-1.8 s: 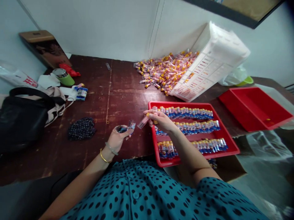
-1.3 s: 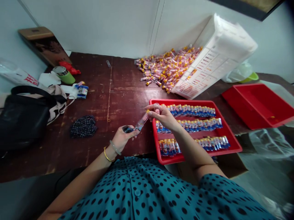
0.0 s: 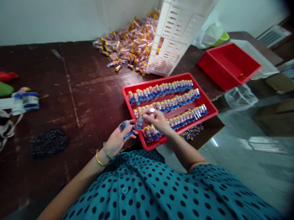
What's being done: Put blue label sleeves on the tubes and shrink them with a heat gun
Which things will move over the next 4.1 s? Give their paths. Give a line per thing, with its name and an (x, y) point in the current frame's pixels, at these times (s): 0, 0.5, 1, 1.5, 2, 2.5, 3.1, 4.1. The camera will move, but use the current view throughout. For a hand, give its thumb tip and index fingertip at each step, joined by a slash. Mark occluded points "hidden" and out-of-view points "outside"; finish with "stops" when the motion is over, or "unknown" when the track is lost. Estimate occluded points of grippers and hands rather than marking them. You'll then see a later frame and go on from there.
stack of blue label sleeves: (125, 128) (138, 131) (134, 129) (129, 129) (123, 129) (124, 130) (132, 132) (133, 131)
yellow-capped tube: (140, 122) (162, 127) hidden hidden hidden hidden hidden hidden
yellow-capped tube: (152, 112) (167, 123) (151, 125) (150, 121) (149, 115) (142, 123) (141, 134) (141, 132)
left hand: (134, 127)/(135, 123) (145, 131)/(146, 131) (144, 130)/(143, 128) (140, 129)/(135, 130) (137, 130)/(132, 132) (138, 134)/(132, 134) (142, 133)/(144, 132) (143, 131)/(143, 128)
right hand: (144, 115)/(144, 116) (160, 123)/(161, 122) (141, 128)/(142, 130) (141, 125)/(140, 122) (155, 110)/(154, 111) (149, 117)/(147, 117) (143, 126)/(144, 124) (143, 130)/(144, 129)

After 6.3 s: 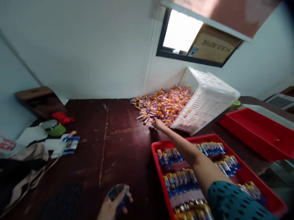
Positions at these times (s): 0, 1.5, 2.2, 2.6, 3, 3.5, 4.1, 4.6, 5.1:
stack of blue label sleeves: hidden (140, 210) (156, 215) outside outside outside (188, 217) (180, 215) (179, 215)
yellow-capped tube: (153, 123) (165, 193) (171, 202) outside outside (225, 219) hidden hidden hidden
yellow-capped tube: hidden (184, 184) (189, 193) outside outside (230, 208) (212, 217) (213, 201) (210, 209)
right hand: (152, 124)/(153, 122) (172, 188)/(166, 179) (177, 200)/(178, 194) outside outside (221, 205)/(223, 206) (201, 219)/(198, 218) (211, 202)/(197, 188) (216, 201)/(204, 185)

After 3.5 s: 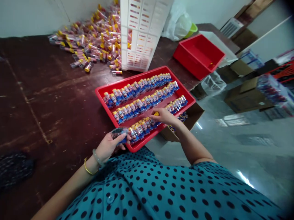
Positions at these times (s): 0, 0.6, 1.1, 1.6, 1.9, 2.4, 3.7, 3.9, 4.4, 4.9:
stack of blue label sleeves: (120, 134) (120, 130) (115, 132) (112, 132) (116, 132) (117, 133) (121, 132) (117, 132) (64, 137) (59, 146)
yellow-capped tube: (157, 114) (136, 123) (136, 114) (129, 118) (127, 121) (126, 132) (140, 117) (156, 118) hidden hidden
left hand: (127, 134)/(129, 134) (131, 130)/(129, 127) (127, 132)/(123, 133) (128, 135)/(120, 136) (128, 132)/(126, 131) (127, 130)/(128, 130) (129, 128)/(132, 127) (125, 128)/(128, 129) (73, 133)/(82, 130) unknown
right hand: (151, 115)/(153, 116) (127, 127)/(127, 128) (133, 114)/(126, 110) (131, 111)/(127, 105) (127, 117)/(131, 114) (127, 133)/(127, 126) (143, 113)/(139, 108) (153, 114)/(153, 111) (91, 75)/(87, 74) (67, 80)/(62, 79)

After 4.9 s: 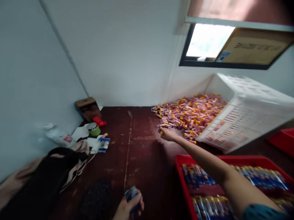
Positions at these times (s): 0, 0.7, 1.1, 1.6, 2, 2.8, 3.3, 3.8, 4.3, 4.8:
stack of blue label sleeves: (159, 217) outside outside outside outside outside outside outside outside outside
yellow-capped tube: (161, 131) (191, 213) outside outside outside outside outside hidden hidden hidden
yellow-capped tube: hidden (213, 218) outside (230, 219) outside outside outside outside outside outside
right hand: (162, 137)/(158, 134) (195, 219)/(194, 219) outside (215, 219)/(204, 202) outside/(205, 211) outside outside outside outside (205, 218)/(190, 197)

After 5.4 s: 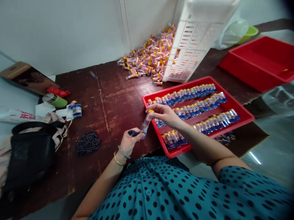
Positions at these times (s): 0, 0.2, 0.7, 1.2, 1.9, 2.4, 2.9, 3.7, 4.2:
stack of blue label sleeves: (133, 133) (139, 133) (147, 134) (151, 133) (143, 136) (122, 130) (105, 125) (112, 132) (124, 133)
yellow-capped tube: (148, 120) (149, 122) (154, 135) (157, 135) hidden hidden hidden hidden hidden
yellow-capped tube: hidden hidden hidden hidden hidden hidden (128, 78) (122, 124) (140, 116)
yellow-capped tube: hidden hidden hidden hidden hidden hidden hidden (129, 122) (151, 108)
left hand: (146, 134)/(142, 136) (148, 133)/(147, 133) (156, 133)/(157, 134) (161, 133)/(160, 133) (147, 129)/(149, 132) unknown
right hand: (150, 115)/(147, 109) (150, 119)/(150, 114) (157, 135)/(157, 132) (160, 135)/(159, 134) (194, 111)/(194, 112) (129, 75)/(129, 73) (127, 79)/(127, 78) (121, 127)/(125, 128) (142, 112)/(140, 109)

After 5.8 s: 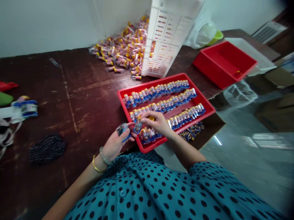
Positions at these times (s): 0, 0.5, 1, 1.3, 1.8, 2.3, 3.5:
stack of blue label sleeves: (123, 130) (133, 133) (132, 129) (131, 127) (128, 129) (123, 130) (132, 132)
yellow-capped tube: (138, 125) (182, 118) hidden hidden hidden hidden hidden
yellow-capped tube: (151, 119) (150, 121) (149, 123) (148, 125) (146, 125) (149, 114) (143, 131)
left hand: (131, 129)/(133, 126) (140, 133)/(141, 133) (143, 129)/(141, 129) (143, 129)/(139, 125) (140, 130)/(138, 130) (136, 132)/(130, 132) (141, 131)/(143, 128)
right hand: (144, 117)/(144, 118) (181, 115)/(180, 114) (177, 110)/(175, 107) (140, 127)/(143, 128) (137, 128)/(141, 130) (148, 109)/(146, 107) (140, 137)/(143, 128)

